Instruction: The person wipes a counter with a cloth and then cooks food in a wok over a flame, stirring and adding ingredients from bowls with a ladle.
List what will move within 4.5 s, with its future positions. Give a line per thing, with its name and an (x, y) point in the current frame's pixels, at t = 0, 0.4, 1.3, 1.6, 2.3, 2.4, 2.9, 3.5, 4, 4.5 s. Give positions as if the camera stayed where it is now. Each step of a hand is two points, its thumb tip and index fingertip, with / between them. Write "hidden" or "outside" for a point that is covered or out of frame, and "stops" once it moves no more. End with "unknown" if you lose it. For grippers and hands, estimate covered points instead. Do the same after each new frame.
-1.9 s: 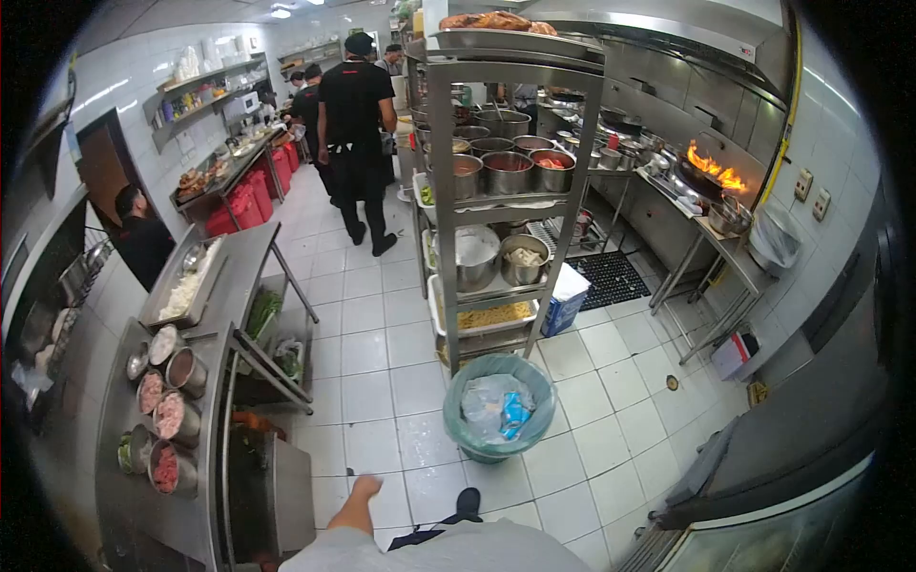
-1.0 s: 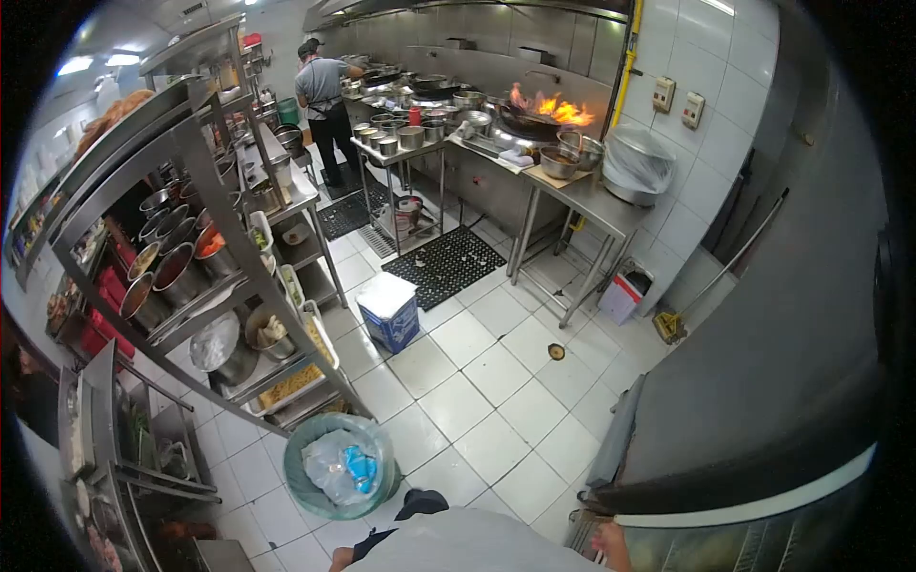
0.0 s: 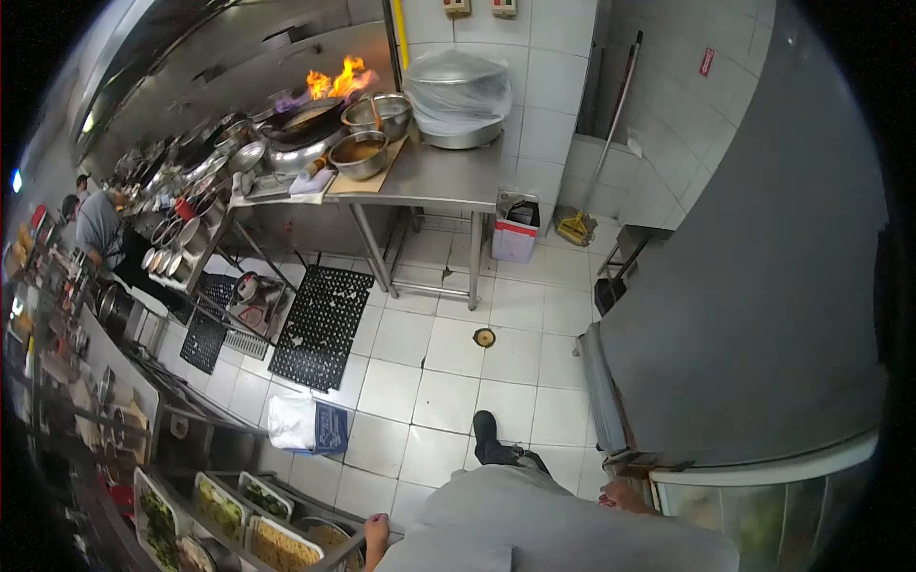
left hand: (384, 516)/(385, 519) (377, 505)/(375, 510) (289, 407)/(292, 414) (283, 389)/(287, 397) (251, 387)/(257, 393) (237, 383)/(243, 388) (259, 399)/(270, 403) (304, 377)/(303, 387) (268, 386)/(274, 383) (243, 374)/(251, 371)
right hand: (600, 487)/(600, 491) (539, 338)/(539, 342) (442, 291)/(444, 295) (384, 263)/(386, 267) (300, 257)/(302, 260) (292, 259)/(294, 262) (194, 288)/(196, 292) (95, 315)/(95, 320) unknown

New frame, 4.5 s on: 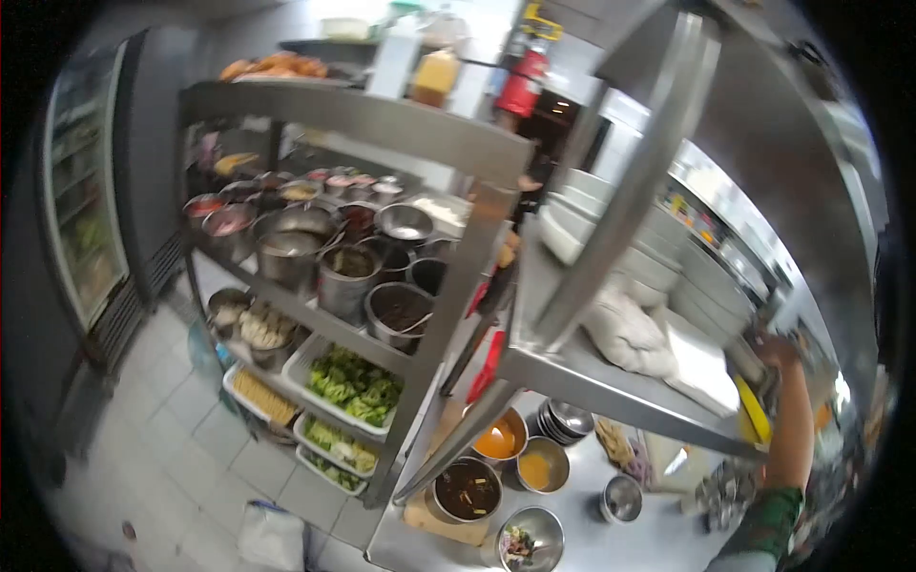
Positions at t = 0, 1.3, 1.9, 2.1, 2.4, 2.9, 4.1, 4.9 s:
gray cloth: (751, 360) (840, 296) hidden (355, 539) (277, 544) (264, 550) (111, 497) (190, 517)
left hand: outside (254, 539)/(252, 535) (384, 560)/(386, 542) outside/(416, 550) outside/(322, 556) outside (113, 530)/(129, 532) (141, 508)/(158, 511)

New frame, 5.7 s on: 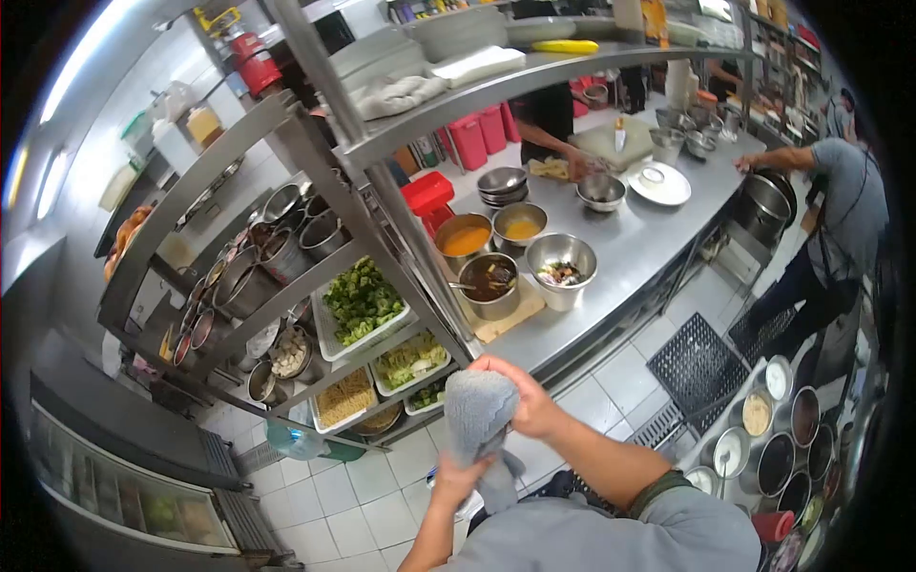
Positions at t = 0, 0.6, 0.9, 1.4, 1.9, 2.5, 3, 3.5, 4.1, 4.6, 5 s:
gray cloth: (479, 419) (521, 406) (531, 340) (430, 399) outside hidden hidden hidden hidden hidden hidden
left hand: (485, 460)/(469, 434) (528, 420)/(491, 362) (510, 418)/(496, 371) (450, 416)/(451, 391) (394, 390)/(395, 377) (355, 395)/(351, 386) unknown
right hand: (479, 405)/(466, 385) (516, 442)/(519, 378) (497, 376)/(511, 336) (453, 405)/(435, 360) outside (587, 214)/(582, 207) unknown

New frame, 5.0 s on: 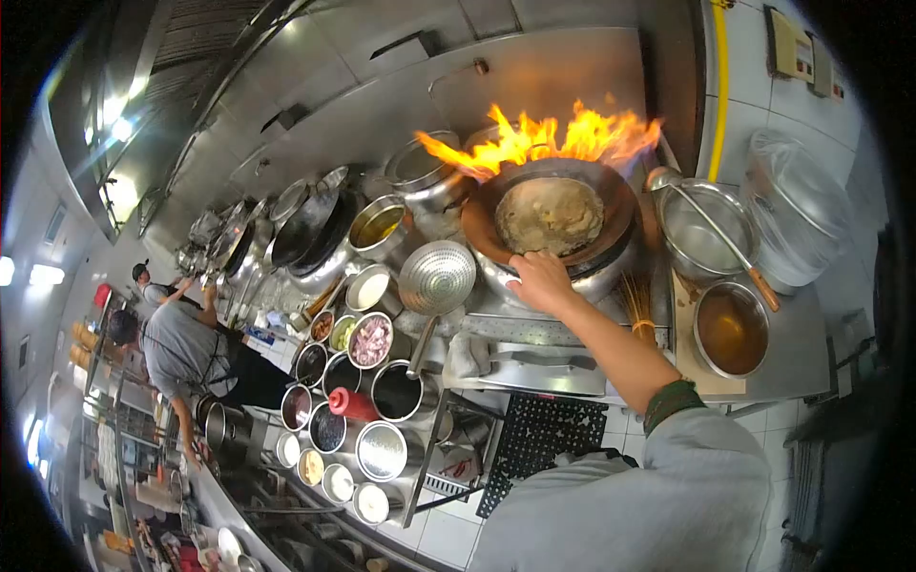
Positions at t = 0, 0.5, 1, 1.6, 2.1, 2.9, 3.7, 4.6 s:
long metal ladle with wooden handle: (713, 229) (713, 229) (713, 229) (713, 229) (713, 229) (553, 122) (404, 162) (499, 113)

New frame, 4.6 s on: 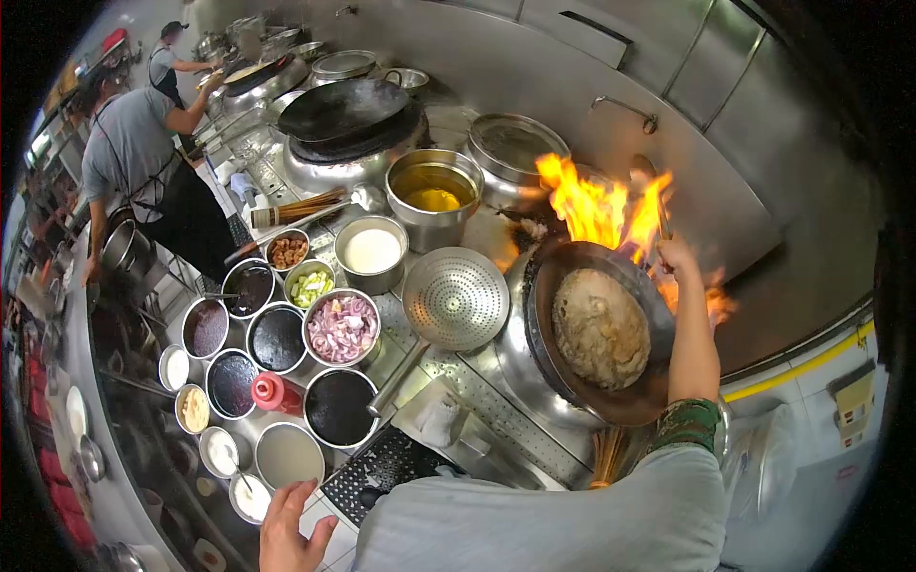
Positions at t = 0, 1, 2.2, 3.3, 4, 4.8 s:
long metal ladle with wooden handle: (657, 207) (536, 181) (502, 274) (338, 358) (434, 361) (530, 167)
left hand: (334, 522)/(312, 485) (281, 561)/(251, 537) outside/(219, 549) outside/(158, 557) (185, 564)/(169, 543) (245, 555)/(224, 533)
right hand: (657, 242)/(658, 242) (564, 168)/(570, 172) (557, 219)/(557, 217) (364, 301)/(371, 310) (464, 338)/(480, 351) (514, 190)/(519, 196)

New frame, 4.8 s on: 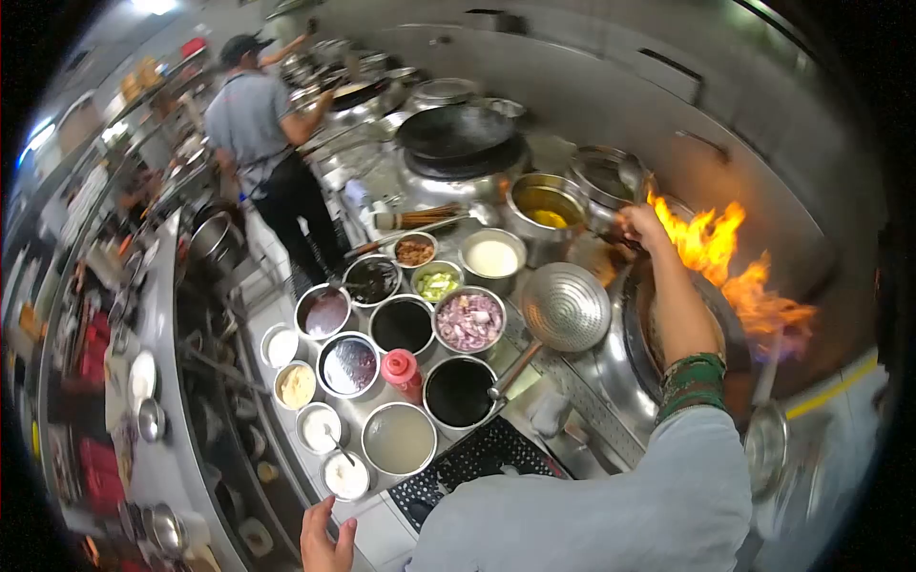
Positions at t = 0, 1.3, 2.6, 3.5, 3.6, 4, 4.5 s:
long metal ladle with wooden handle: (634, 192) (610, 346) (676, 166) (739, 212) (754, 230) (798, 355) (795, 457)
left hand: (349, 519)/(330, 495) outside outside/(367, 552) (424, 519)/(407, 496) (430, 514)/(413, 490) (466, 490)/(457, 462) (468, 541)/(474, 516)
right hand: (621, 210)/(625, 216) (646, 304)/(646, 308) (660, 220)/(662, 215) (749, 207)/(751, 214) (757, 228)/(760, 234) (795, 356)/(797, 362) (771, 511)/(782, 495)

